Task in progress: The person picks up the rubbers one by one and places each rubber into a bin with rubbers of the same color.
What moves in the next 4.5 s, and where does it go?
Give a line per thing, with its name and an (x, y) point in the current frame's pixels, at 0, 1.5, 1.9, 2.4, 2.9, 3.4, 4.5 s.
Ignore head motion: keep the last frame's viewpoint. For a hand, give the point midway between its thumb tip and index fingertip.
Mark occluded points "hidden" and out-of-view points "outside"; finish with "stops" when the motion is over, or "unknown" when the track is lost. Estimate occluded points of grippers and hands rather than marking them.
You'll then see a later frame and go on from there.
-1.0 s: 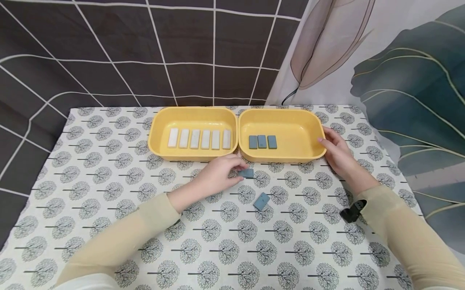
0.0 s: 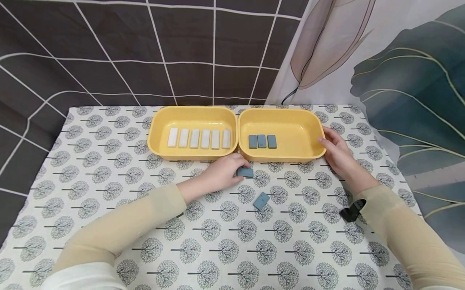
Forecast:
blue-gray rectangular rubber: (245, 172) (244, 174) (246, 176) (250, 175) (258, 174) (268, 171) (285, 142)
left hand: (250, 173) (249, 177) (249, 177) (254, 175) (263, 170) (273, 168) (293, 135)

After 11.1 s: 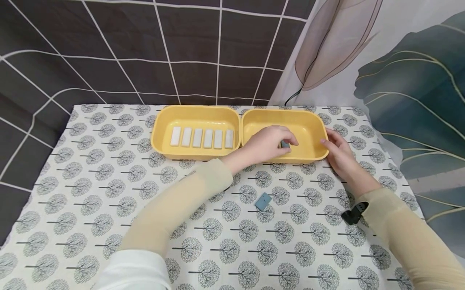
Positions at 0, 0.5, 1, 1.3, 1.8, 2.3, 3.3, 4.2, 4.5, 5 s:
blue-gray rectangular rubber: (263, 201) (263, 201) (263, 201) (263, 201) (263, 201) (263, 202) (263, 201) (265, 201) (274, 193) (288, 172)
left hand: (298, 148) (293, 165) (283, 180) (279, 187) (274, 197) (271, 202) (270, 203) (274, 200) (282, 193) (295, 170)

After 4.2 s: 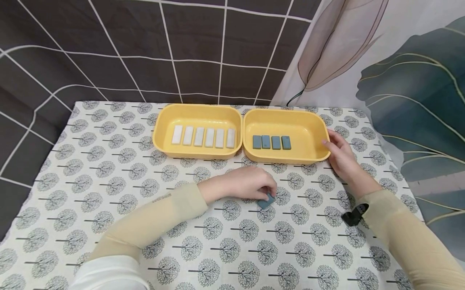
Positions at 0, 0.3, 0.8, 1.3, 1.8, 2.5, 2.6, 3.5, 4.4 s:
blue-gray rectangular rubber: (266, 201) (275, 193) (289, 173) (298, 157) (301, 150) (300, 140) stops
left hand: (275, 200) (283, 193) (297, 170) (302, 149) (304, 142) (303, 134) stops

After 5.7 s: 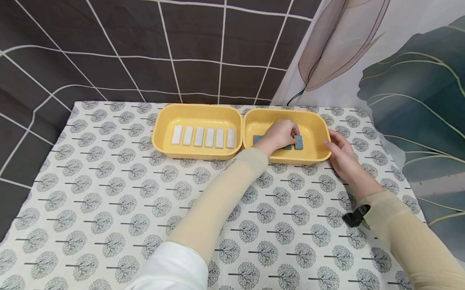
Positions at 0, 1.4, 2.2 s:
left hand: (302, 138) (304, 136) (314, 134)

